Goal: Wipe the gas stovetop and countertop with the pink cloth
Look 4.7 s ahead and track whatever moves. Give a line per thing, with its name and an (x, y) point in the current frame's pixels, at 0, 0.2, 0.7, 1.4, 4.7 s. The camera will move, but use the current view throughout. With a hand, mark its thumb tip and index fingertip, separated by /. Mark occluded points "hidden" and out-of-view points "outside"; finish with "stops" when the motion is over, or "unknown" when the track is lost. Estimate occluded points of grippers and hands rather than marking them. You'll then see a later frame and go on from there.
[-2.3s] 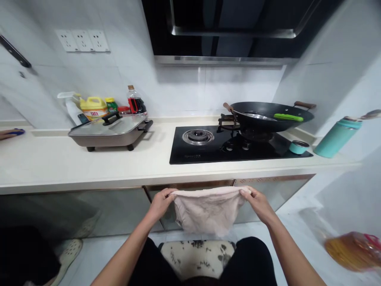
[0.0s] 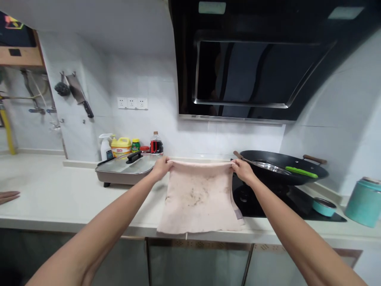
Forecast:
pink cloth: (200, 198) (201, 211) (202, 213) (202, 209) hidden
left hand: (173, 166)/(171, 167) (170, 194)/(168, 195) (167, 203)/(160, 210) (177, 189)/(179, 195) unknown
right hand: (232, 164)/(231, 166) (240, 199)/(238, 201) (253, 205)/(254, 211) (265, 204)/(262, 209) (267, 205)/(264, 209)

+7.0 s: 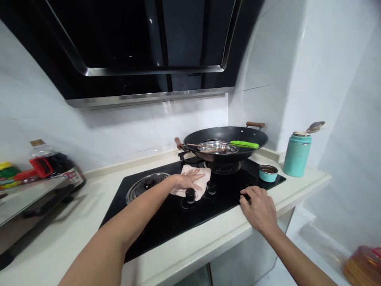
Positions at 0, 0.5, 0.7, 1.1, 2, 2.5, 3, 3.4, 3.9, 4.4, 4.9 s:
pink cloth: (192, 180) (195, 176) (189, 174) (178, 186) (140, 236) (110, 224) (127, 183) (169, 170) (179, 176) (178, 184) (183, 171)
left hand: (203, 192)/(204, 174) (209, 180)/(206, 168) (203, 174)/(197, 167) (188, 185)/(187, 177) (156, 240)/(158, 214) (120, 221)/(119, 208) (142, 176)/(135, 173) (181, 166)/(175, 163) (191, 174)/(183, 168) (192, 182)/(185, 174) (195, 169)/(188, 163)

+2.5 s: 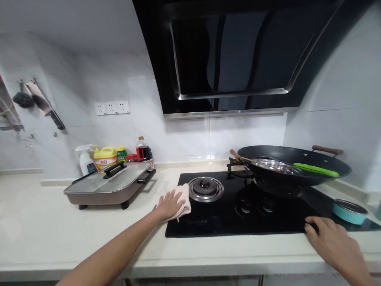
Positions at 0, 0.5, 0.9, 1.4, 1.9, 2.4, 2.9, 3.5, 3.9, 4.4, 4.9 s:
pink cloth: (177, 203) (183, 177) (217, 175) (227, 182) (228, 189) (231, 179) (228, 188) (219, 213) (180, 217) (183, 229) (208, 223)
left hand: (185, 202)/(182, 194) (195, 174)/(188, 171) (229, 174)/(221, 169) (240, 183)/(231, 176) (244, 190)/(234, 182) (245, 180)/(235, 173) (243, 191)/(236, 183) (234, 215)/(229, 202) (195, 218)/(189, 204) (198, 234)/(193, 214) (220, 227)/(223, 215)

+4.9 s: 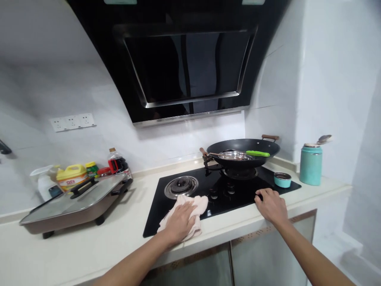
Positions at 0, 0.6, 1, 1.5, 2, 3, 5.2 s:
pink cloth: (184, 217) (196, 189) (196, 192) (202, 215) (236, 213) (208, 222) (223, 183)
left hand: (194, 218)/(197, 207) (207, 188)/(207, 182) (205, 192)/(208, 188) (220, 215)/(212, 202) (262, 218)/(249, 199) (109, 249)/(121, 237) (113, 246)/(117, 235)
right hand: (259, 196)/(257, 194) (258, 195)/(256, 194) (258, 195)/(256, 194) (257, 194)/(255, 194) (259, 194)/(256, 194) (197, 219)/(203, 207) (223, 191)/(223, 193)

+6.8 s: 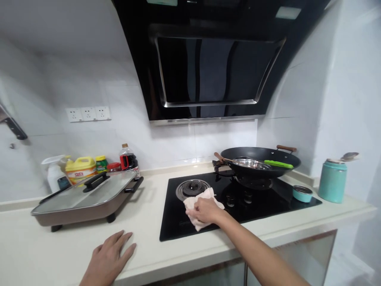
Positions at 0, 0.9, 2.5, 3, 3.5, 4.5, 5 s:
pink cloth: (203, 209) (175, 229) (269, 199) (251, 226) (182, 241) (162, 246) (225, 235)
right hand: (188, 212)/(197, 215) (157, 232)/(163, 216) (260, 193)/(259, 190) (240, 217)/(242, 213) (168, 236)/(173, 224) (147, 246)/(153, 236) (213, 228)/(216, 230)

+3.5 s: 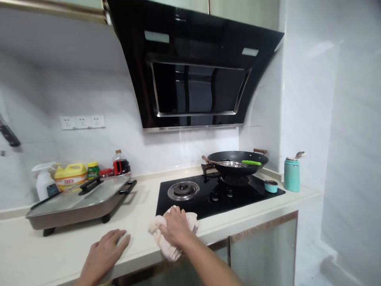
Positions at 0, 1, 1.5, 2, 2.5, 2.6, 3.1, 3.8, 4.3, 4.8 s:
pink cloth: (173, 232) (156, 238) (210, 222) (164, 246) (174, 232) (188, 223) (201, 223) (217, 222) (210, 225) (141, 272)
right hand: (161, 227)/(165, 219) (142, 237)/(147, 229) (200, 217)/(203, 219) (149, 246)/(156, 240) (174, 216)/(174, 218) (188, 207)/(188, 210) (194, 208)/(191, 202) (230, 208)/(234, 216) (209, 222)/(205, 215) outside/(144, 249)

